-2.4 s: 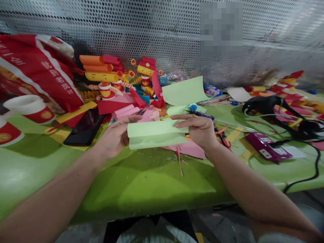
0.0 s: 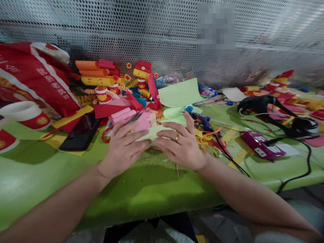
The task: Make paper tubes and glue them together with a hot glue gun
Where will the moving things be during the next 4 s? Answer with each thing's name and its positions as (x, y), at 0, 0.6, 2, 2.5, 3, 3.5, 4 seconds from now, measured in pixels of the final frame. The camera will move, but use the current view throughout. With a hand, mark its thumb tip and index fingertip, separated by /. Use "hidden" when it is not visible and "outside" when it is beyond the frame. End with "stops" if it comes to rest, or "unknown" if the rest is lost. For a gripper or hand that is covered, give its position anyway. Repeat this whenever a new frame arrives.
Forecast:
light green paper sheet: (153, 133) (151, 138) (150, 136) (145, 132) (138, 146) (143, 135) (128, 113)
left hand: (145, 145)/(152, 148) (149, 147)/(151, 149) (144, 146)/(150, 146) (132, 130)/(132, 133) (129, 127)/(132, 123) (145, 157)/(148, 142) (127, 131)/(138, 126)
right hand: (158, 142)/(155, 146) (158, 145)/(157, 149) (158, 140)/(156, 142) (166, 132)/(162, 133) (154, 152)/(153, 152) (158, 140)/(159, 144) (171, 124)/(169, 124)

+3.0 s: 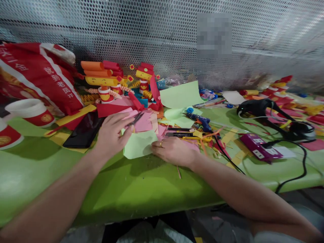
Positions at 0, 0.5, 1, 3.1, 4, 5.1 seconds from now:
light green paper sheet: (140, 144) (145, 134) (132, 112) (134, 137) (126, 133) (126, 133)
yellow and black utility knife: (186, 132) (186, 132) hidden (181, 112) (159, 125) (179, 114)
left hand: (132, 126)/(135, 122) (146, 155)/(149, 142) (129, 130)/(140, 125) (142, 137)/(144, 131) (155, 133)/(160, 130) (154, 140)/(163, 131)
right hand: (155, 151)/(154, 151) (159, 139)/(159, 143) (172, 125)/(170, 125) (179, 117)/(177, 113) (161, 134)/(156, 122) (183, 111)/(168, 110)

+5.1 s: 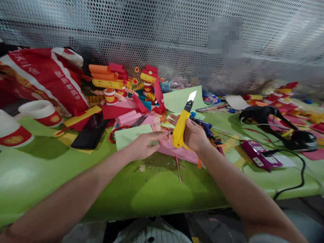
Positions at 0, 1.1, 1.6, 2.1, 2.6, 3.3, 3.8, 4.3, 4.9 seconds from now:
yellow and black utility knife: (183, 122) (164, 142) (158, 144) (161, 136) (156, 140) (170, 138) (170, 138) (169, 140) (167, 141)
left hand: (158, 144)/(167, 135) (147, 145)/(151, 140) (147, 145)/(148, 132) (148, 146)/(148, 137) (148, 145)/(148, 134) (146, 143)/(151, 139) stops
right hand: (187, 118)/(173, 116) (164, 147)/(161, 142) (159, 152)/(156, 144) (163, 143)/(164, 138) (157, 147)/(157, 142) (178, 138)/(172, 135) (177, 138)/(170, 134) (175, 139)/(169, 135) (172, 141)/(166, 138)

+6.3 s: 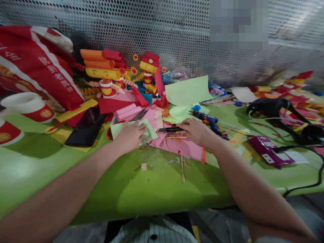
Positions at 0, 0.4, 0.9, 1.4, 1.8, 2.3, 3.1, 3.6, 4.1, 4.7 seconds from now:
light green paper sheet: (135, 133) (134, 133) (134, 134) (136, 134) (136, 134) (137, 134) (136, 134) (136, 134) (139, 136) (140, 138)
yellow and black utility knife: (173, 130) (173, 127) (171, 130) (170, 133) (168, 136) (169, 138) (169, 139) (170, 139) (170, 137) (170, 140)
left hand: (146, 135)/(147, 130) (146, 135)/(149, 135) (145, 135)/(149, 135) (146, 135)/(149, 133) (149, 140)/(154, 135) (149, 140)/(154, 135) (149, 140)/(154, 135) (150, 139)/(154, 135) (152, 136)/(155, 133) (152, 142)/(156, 136)
right hand: (180, 130)/(175, 127) (179, 129)/(175, 125) (179, 131)/(172, 126) (174, 133)/(168, 129) (171, 138)/(164, 134) (172, 139)/(167, 135) (174, 141)/(167, 138) (175, 140)/(169, 136) (172, 139)/(167, 135) (172, 141)/(166, 137)

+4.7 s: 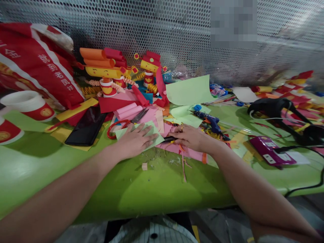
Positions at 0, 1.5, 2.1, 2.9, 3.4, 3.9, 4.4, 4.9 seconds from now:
light green paper sheet: (141, 137) (144, 135) (146, 137) (147, 137) (148, 136) (147, 135) (147, 134) (147, 132)
left hand: (153, 142)/(157, 136) (156, 136)/(158, 130) (152, 142)/(157, 138) (153, 141)/(157, 136) (152, 140)/(157, 136) (153, 139)/(157, 134) (153, 137)/(157, 131) (148, 147)/(155, 136)

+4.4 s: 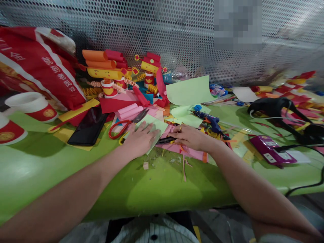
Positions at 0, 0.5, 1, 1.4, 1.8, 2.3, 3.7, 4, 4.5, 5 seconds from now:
light green paper sheet: (148, 134) (148, 132) (148, 132) (149, 132) hidden hidden (147, 132) (148, 134) (152, 136) (155, 125)
yellow and black utility knife: (168, 140) (167, 138) (168, 139) (167, 140) (167, 140) (166, 142) (180, 125) (191, 130) stops
left hand: (154, 137)/(158, 131) (149, 146)/(156, 136) (149, 151)/(154, 136) (150, 151)/(154, 136) unknown
right hand: (171, 141)/(165, 138) (172, 139)/(165, 135) (172, 139)/(165, 135) (172, 141)/(164, 137) (171, 141)/(163, 137) (170, 142)/(163, 139) (182, 126)/(178, 120) (166, 141)/(156, 136) (161, 147)/(158, 148) (170, 134)/(168, 137)

